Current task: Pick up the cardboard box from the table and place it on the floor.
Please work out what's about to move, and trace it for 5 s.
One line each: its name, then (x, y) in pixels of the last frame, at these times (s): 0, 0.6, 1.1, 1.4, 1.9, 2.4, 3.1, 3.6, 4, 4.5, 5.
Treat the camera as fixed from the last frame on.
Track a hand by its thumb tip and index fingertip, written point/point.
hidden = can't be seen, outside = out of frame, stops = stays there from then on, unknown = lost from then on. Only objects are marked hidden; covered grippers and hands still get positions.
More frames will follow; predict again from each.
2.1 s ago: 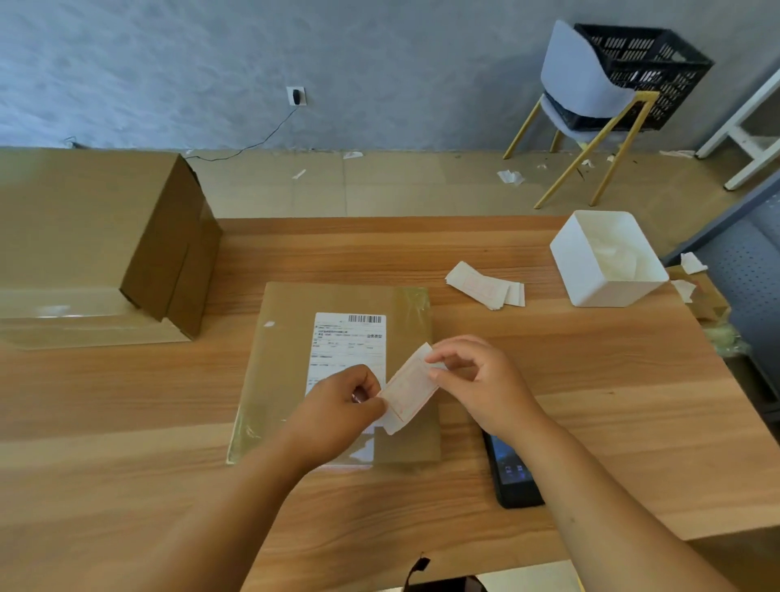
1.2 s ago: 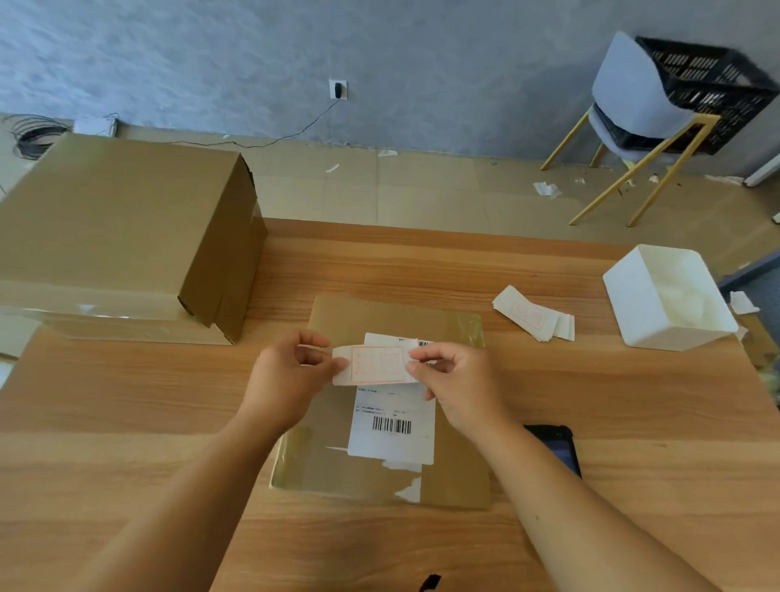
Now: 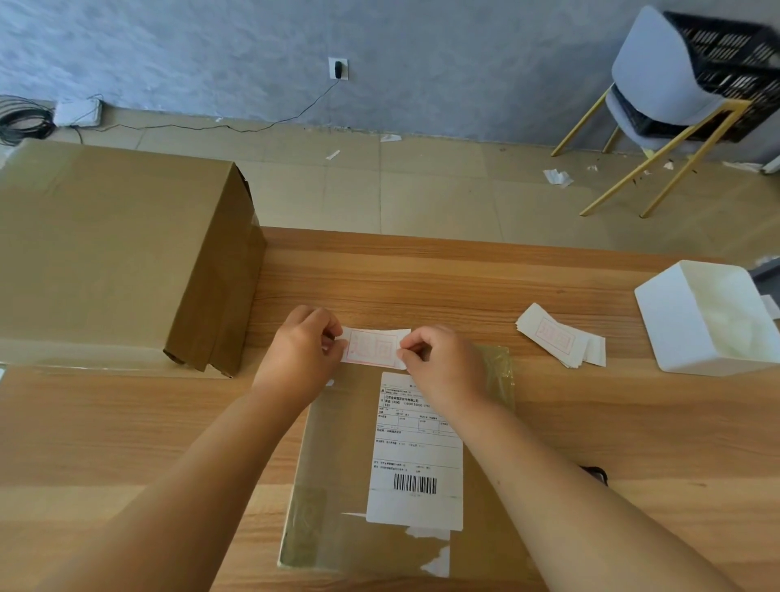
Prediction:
cardboard box with torn label marks: (406, 454) (406, 454) (406, 454) (406, 454) (408, 457) (405, 516) outside outside outside outside outside
white sticker with red stamp: (374, 347) (373, 346) (377, 348) (374, 350) (369, 353) (330, 411) outside hidden outside outside outside
left hand: (341, 342)/(337, 336) (345, 345)/(341, 323) (347, 346)/(353, 321) (348, 344)/(338, 320) (326, 412)/(307, 388) (300, 518)/(282, 479) outside unknown
right hand: (399, 351)/(398, 352) (395, 350)/(405, 325) (409, 354)/(395, 322) (411, 354)/(428, 330) (485, 420)/(521, 389) (480, 447)/(484, 450) outside outside outside outside outside

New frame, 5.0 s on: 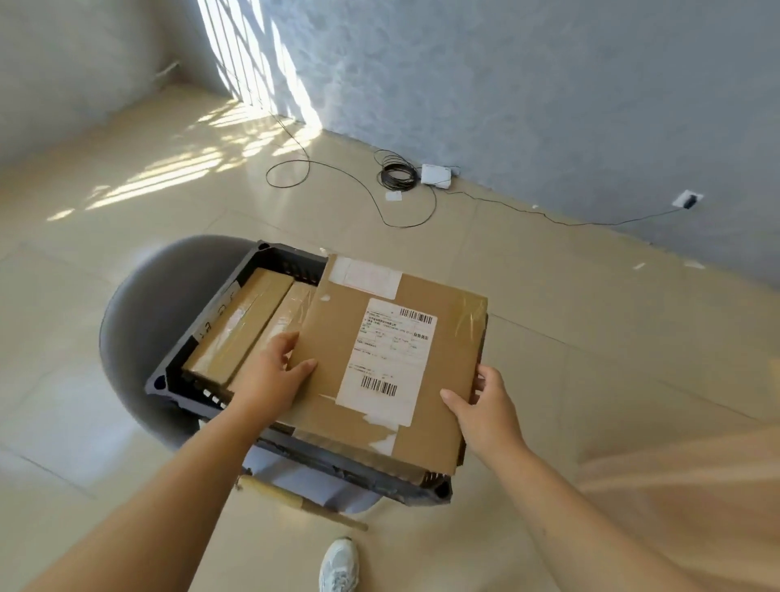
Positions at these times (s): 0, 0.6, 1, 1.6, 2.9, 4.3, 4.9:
cardboard box with torn label marks: (385, 360) (374, 384) (372, 389) (372, 389) hidden hidden hidden
white sticker with red stamp: (366, 277) (362, 322) (362, 322) (362, 322) hidden hidden hidden
left hand: (315, 356)/(298, 327) (310, 393)/(308, 370) (339, 404)/(330, 385) outside outside outside outside
right hand: (443, 385)/(469, 361) (405, 426)/(423, 407) (474, 430)/(488, 407) outside outside outside outside

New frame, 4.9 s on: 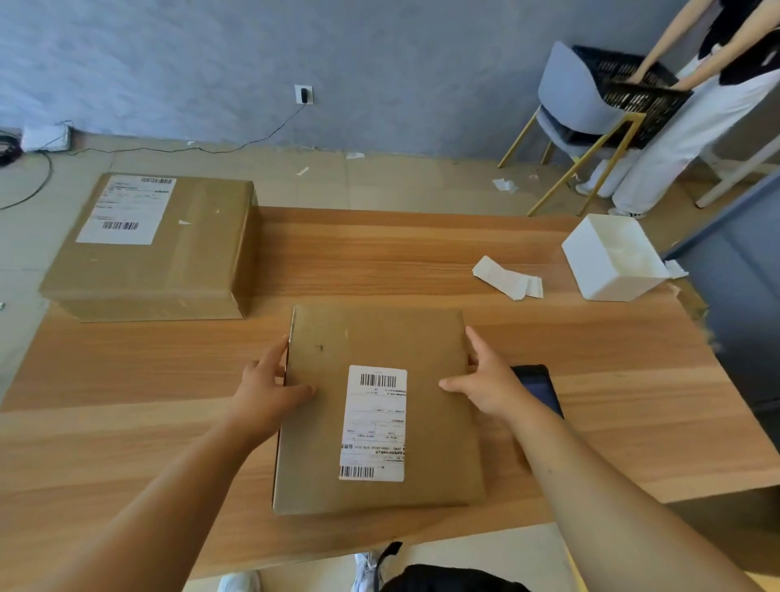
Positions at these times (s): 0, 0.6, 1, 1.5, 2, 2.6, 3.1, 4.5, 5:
cardboard box with shipping label: (378, 406) (392, 369) stops
black handheld scanner: (539, 397) (539, 397) (532, 409) (530, 398) (501, 375) (491, 389) (493, 388) (568, 380) (568, 380)
left hand: (313, 386)/(294, 333) (348, 376)/(341, 353) (423, 415)/(412, 379) (414, 422)/(408, 386) (358, 403)/(335, 370) (334, 401)/(326, 372) (341, 398)/(328, 367) (449, 324)/(433, 299) (460, 318)/(430, 310)
right hand: (438, 381)/(464, 328) (486, 353)/(485, 349) (510, 429)/(566, 406) (504, 415)/(546, 389) (504, 421)/(520, 354) (511, 434)/(508, 371) (490, 432)/(518, 376) (525, 307)/(539, 298) (515, 292)/(517, 294)

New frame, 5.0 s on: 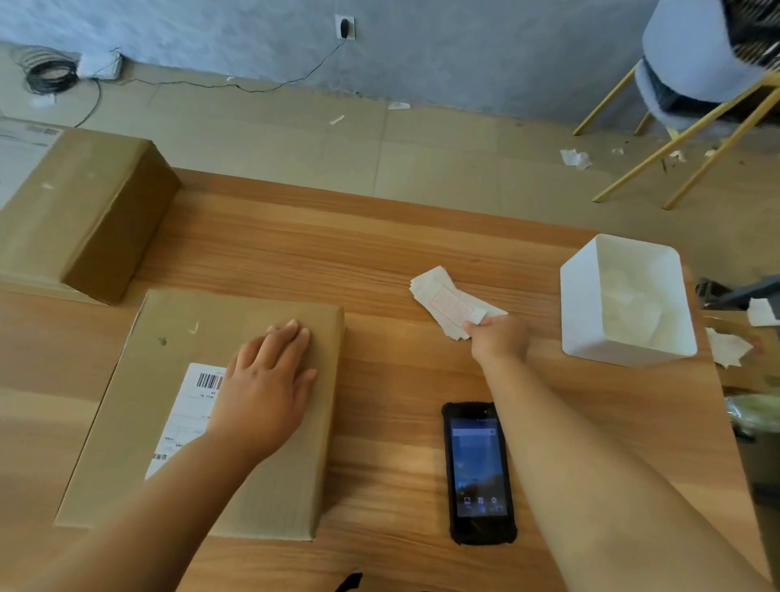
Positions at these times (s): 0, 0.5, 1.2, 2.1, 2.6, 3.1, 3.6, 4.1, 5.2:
white sticker with red stamp: (467, 310) (476, 309) (284, 379) (195, 417) (194, 406) (120, 422) (106, 489) (79, 498) (81, 507)
left hand: (314, 371)/(302, 343) (313, 377)/(300, 338) (221, 386)/(227, 396) (136, 423)/(133, 440) (127, 422)/(123, 441) (125, 430)/(124, 447) (116, 445)/(119, 460) (111, 455)/(113, 470) (125, 462)/(117, 484)
right hand: (466, 324)/(472, 326) (495, 327)/(498, 322) (337, 390)/(339, 380) (265, 421)/(266, 412) (262, 404)/(297, 399) (142, 433)/(134, 415) (134, 453)/(123, 441) (115, 455)/(72, 462) (139, 447)/(106, 476)

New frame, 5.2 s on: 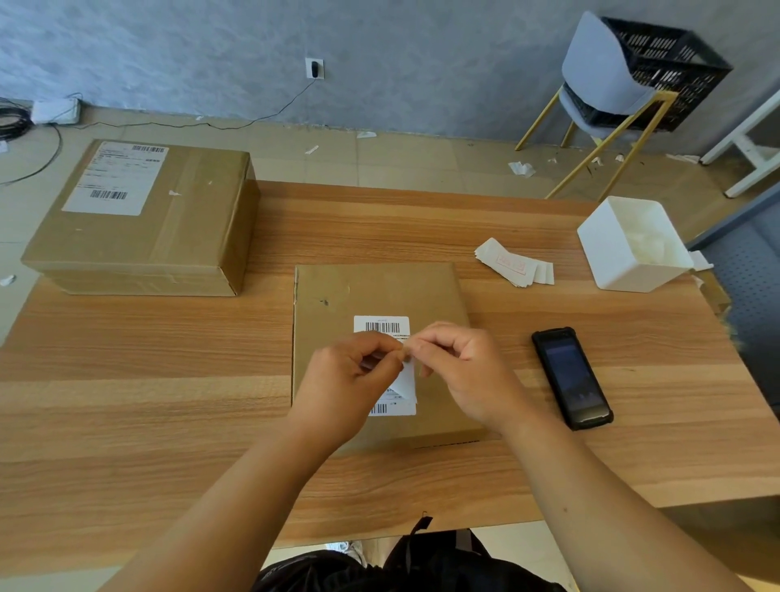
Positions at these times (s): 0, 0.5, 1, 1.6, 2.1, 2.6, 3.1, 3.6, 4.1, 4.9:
white sticker with red stamp: (401, 372) (507, 313) (677, 302) (729, 284) (714, 279) (624, 284) (527, 334) (435, 375) (408, 344) (420, 282)
sticker backing paper: hidden (457, 311) (551, 289) (639, 226) (627, 226) (627, 226) hidden hidden hidden hidden
left hand: (400, 351)/(412, 359) (431, 314)/(447, 323) (569, 285)/(566, 283) (663, 211)/(662, 213) (679, 238)/(669, 250) (616, 293)/(625, 306) (506, 360)/(508, 361) (409, 396)/(410, 400) (367, 344)/(373, 345) (390, 277)/(387, 285)
right hand: (406, 340)/(399, 358) (535, 310)/(525, 318) (707, 289)/(700, 296) (745, 279)/(742, 292) (732, 278)/(724, 287) (635, 314)/(640, 294) (550, 342)/(552, 325) (460, 357)/(463, 350) (442, 338)/(442, 331) (445, 275)/(443, 270)

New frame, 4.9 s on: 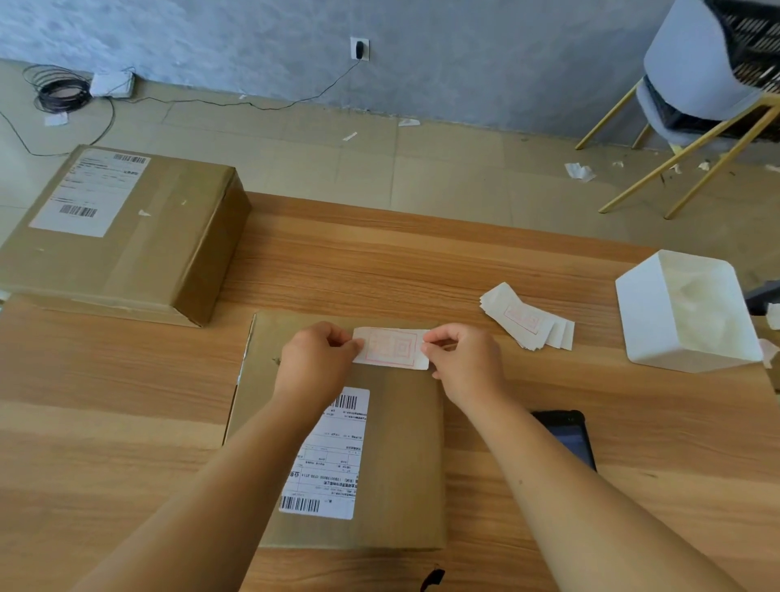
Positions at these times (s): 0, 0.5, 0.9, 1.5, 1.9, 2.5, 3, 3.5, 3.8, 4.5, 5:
cardboard box with shipping label: (338, 427) (338, 427) (338, 427) (338, 433) (324, 439) outside outside outside outside outside outside
white sticker with red stamp: (391, 348) (390, 350) (389, 350) (390, 351) (369, 352) outside outside outside outside outside outside
left hand: (357, 338)/(352, 348) (356, 344)/(346, 348) (361, 357)/(360, 328) (280, 386)/(236, 355) (245, 423)/(236, 420) outside outside outside outside outside outside
right hand: (425, 341)/(420, 338) (425, 342)/(415, 339) (413, 357)/(406, 329) (414, 362)/(444, 335) (389, 363)/(405, 342) outside/(21, 474) outside outside outside outside outside

